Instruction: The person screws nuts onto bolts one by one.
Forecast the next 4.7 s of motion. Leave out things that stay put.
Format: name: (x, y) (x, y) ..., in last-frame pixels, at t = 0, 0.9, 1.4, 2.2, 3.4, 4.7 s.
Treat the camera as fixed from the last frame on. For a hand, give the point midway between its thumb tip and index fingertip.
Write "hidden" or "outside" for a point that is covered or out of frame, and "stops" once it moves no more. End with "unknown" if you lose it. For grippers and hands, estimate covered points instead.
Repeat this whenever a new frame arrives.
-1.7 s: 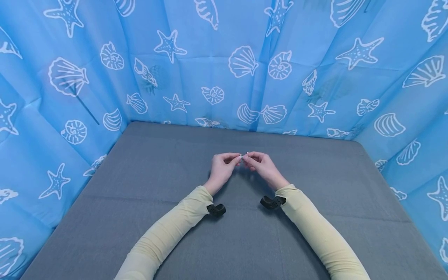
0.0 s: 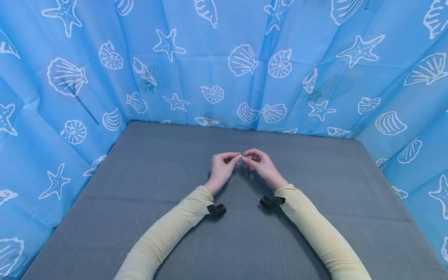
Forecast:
silver bolt: (243, 156) (243, 157) (242, 157) (243, 157) (240, 157) (251, 160)
right hand: (247, 157) (246, 158) (245, 158) (244, 158) (244, 157) (258, 163)

